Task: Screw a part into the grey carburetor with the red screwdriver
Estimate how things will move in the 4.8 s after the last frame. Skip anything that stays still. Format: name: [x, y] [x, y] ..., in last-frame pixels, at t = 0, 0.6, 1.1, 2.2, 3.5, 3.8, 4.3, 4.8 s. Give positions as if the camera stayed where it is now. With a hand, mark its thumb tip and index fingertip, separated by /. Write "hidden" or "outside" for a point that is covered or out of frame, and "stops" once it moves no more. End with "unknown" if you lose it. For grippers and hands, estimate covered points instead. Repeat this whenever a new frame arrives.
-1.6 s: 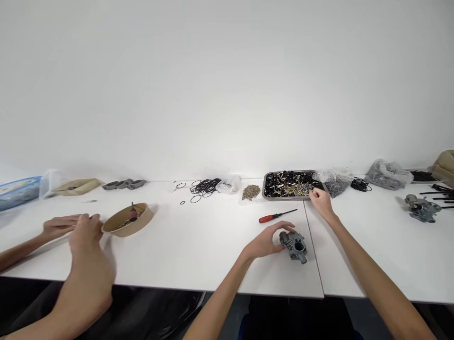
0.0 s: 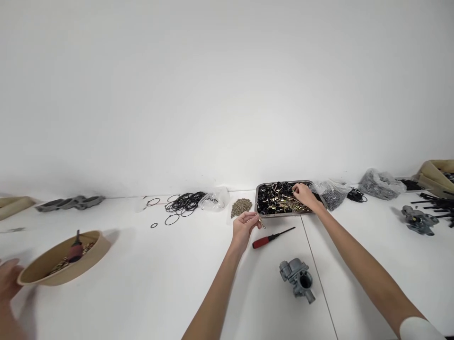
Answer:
black lever with brass shaft: hidden hidden [284, 200] [281, 239] [263, 268] [272, 280] [269, 278] [281, 283]
left hand: [261, 215]/[256, 216] [259, 215]/[253, 216] [259, 206]/[253, 210] [290, 244]/[280, 236] [265, 273]/[260, 262] [276, 285]/[270, 275] [271, 280]/[265, 272] [284, 292]/[278, 278]
right hand: [294, 192]/[290, 192] [280, 204]/[277, 202] [281, 206]/[280, 201] [284, 234]/[282, 238] [300, 278]/[290, 248] [302, 315]/[288, 262] [295, 315]/[286, 258] [292, 312]/[284, 257]

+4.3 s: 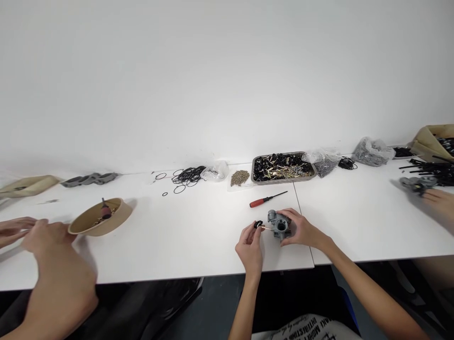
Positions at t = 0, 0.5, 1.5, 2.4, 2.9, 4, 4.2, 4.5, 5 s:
red-handled screwdriver: [266, 199] [266, 199] [266, 199] [266, 199] [266, 199] [266, 199] [266, 199] [266, 199] [241, 192]
black lever with brass shaft: [260, 225] [269, 227] stops
left hand: [261, 224]/[257, 222] [270, 232]/[267, 225] [267, 227]/[268, 227] [267, 229]/[268, 226] [267, 229]/[267, 226] [267, 230]/[270, 228] [261, 225]/[267, 224] [260, 204]/[259, 197] [236, 180]/[238, 182]
right hand: [279, 247]/[275, 212] [277, 245]/[273, 210] [277, 247]/[273, 210] [277, 247]/[273, 210] [278, 247]/[273, 210] [277, 247]/[274, 210] [277, 247]/[273, 210] [286, 212]/[281, 202] [287, 170]/[285, 171]

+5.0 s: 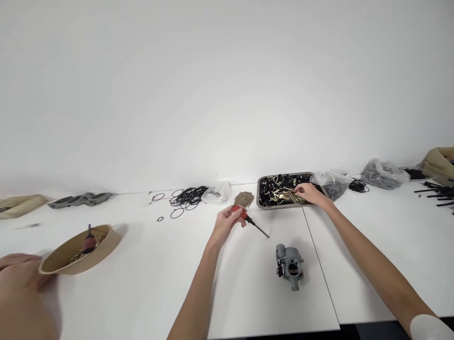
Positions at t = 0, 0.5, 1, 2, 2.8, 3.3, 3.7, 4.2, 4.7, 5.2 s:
red-handled screwdriver: [248, 219] [215, 207] [222, 207] [225, 208] [254, 214] [257, 217] [261, 219] [246, 214] [256, 235] [276, 244]
small brass disc: hidden hidden [287, 200] [293, 264] stops
left hand: [243, 208]/[245, 209] [207, 200]/[205, 204] [216, 201]/[214, 204] [215, 201]/[214, 204] [243, 206]/[246, 206] [246, 207]/[249, 207] [253, 210]/[252, 208] [234, 202]/[237, 203] [246, 220]/[245, 216] [269, 230]/[268, 225]
right hand: [296, 193]/[294, 194] [283, 195]/[283, 196] [287, 200]/[285, 201] [292, 266]/[287, 263] [283, 233]/[281, 223] [283, 232]/[284, 232] [283, 235]/[286, 236] [294, 270]/[275, 238] [294, 291]/[277, 270] [292, 289]/[276, 271]

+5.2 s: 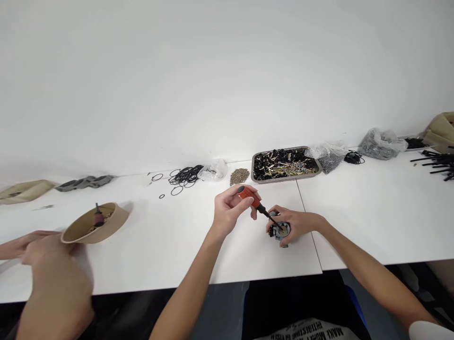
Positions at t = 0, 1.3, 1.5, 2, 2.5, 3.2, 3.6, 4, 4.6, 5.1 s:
grey carburetor: [281, 229] [281, 229] [280, 229] [280, 228] [283, 250] stops
red-handled screwdriver: [260, 208] [273, 203] [278, 203] [277, 204] [280, 207] [281, 211] stops
black lever with brass shaft: [272, 231] [272, 232] [272, 232] [272, 231] [270, 261] stops
small brass disc: [284, 230] [284, 230] [284, 230] [284, 230] [285, 240] stops
left hand: [254, 197]/[255, 193] [272, 197]/[281, 184] [279, 193]/[286, 178] [280, 194]/[286, 182] [284, 194]/[278, 169] [291, 205]/[284, 175] [292, 210]/[283, 172] [289, 206]/[280, 170] [284, 207]/[278, 178] [287, 210]/[282, 173]
right hand: [281, 248]/[267, 234] [281, 249]/[268, 233] [280, 249]/[269, 233] [281, 250]/[268, 234] [290, 180]/[278, 176] [275, 194]/[279, 195] [272, 197]/[275, 199] [275, 192]/[283, 195] [271, 196]/[273, 198] [275, 197]/[276, 201]

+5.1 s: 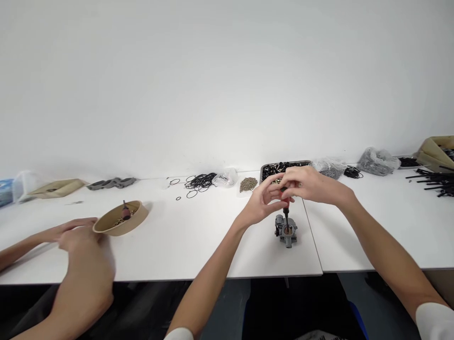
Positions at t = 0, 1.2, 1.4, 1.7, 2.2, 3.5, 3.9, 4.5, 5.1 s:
grey carburetor: [286, 230] [286, 230] [286, 230] [286, 230] [291, 230] [386, 201] [426, 191] [426, 192] hidden
red-handled screwdriver: [286, 207] [287, 208] [286, 207] [286, 206] [291, 209] [263, 206] stops
left hand: [291, 204]/[287, 177] [294, 208]/[290, 179] [296, 204]/[291, 178] [293, 199]/[289, 180] [294, 199]/[303, 193] [256, 201]/[252, 200] [256, 202]/[253, 199] [259, 207]/[258, 205] [258, 209]/[258, 207]
right hand: [282, 194]/[282, 198] [283, 196]/[287, 198] [282, 193]/[280, 196] [291, 186]/[291, 186] [286, 236]/[290, 215] [389, 199]/[385, 198] [416, 186]/[418, 182] [299, 195]/[294, 192] [305, 195]/[304, 190]

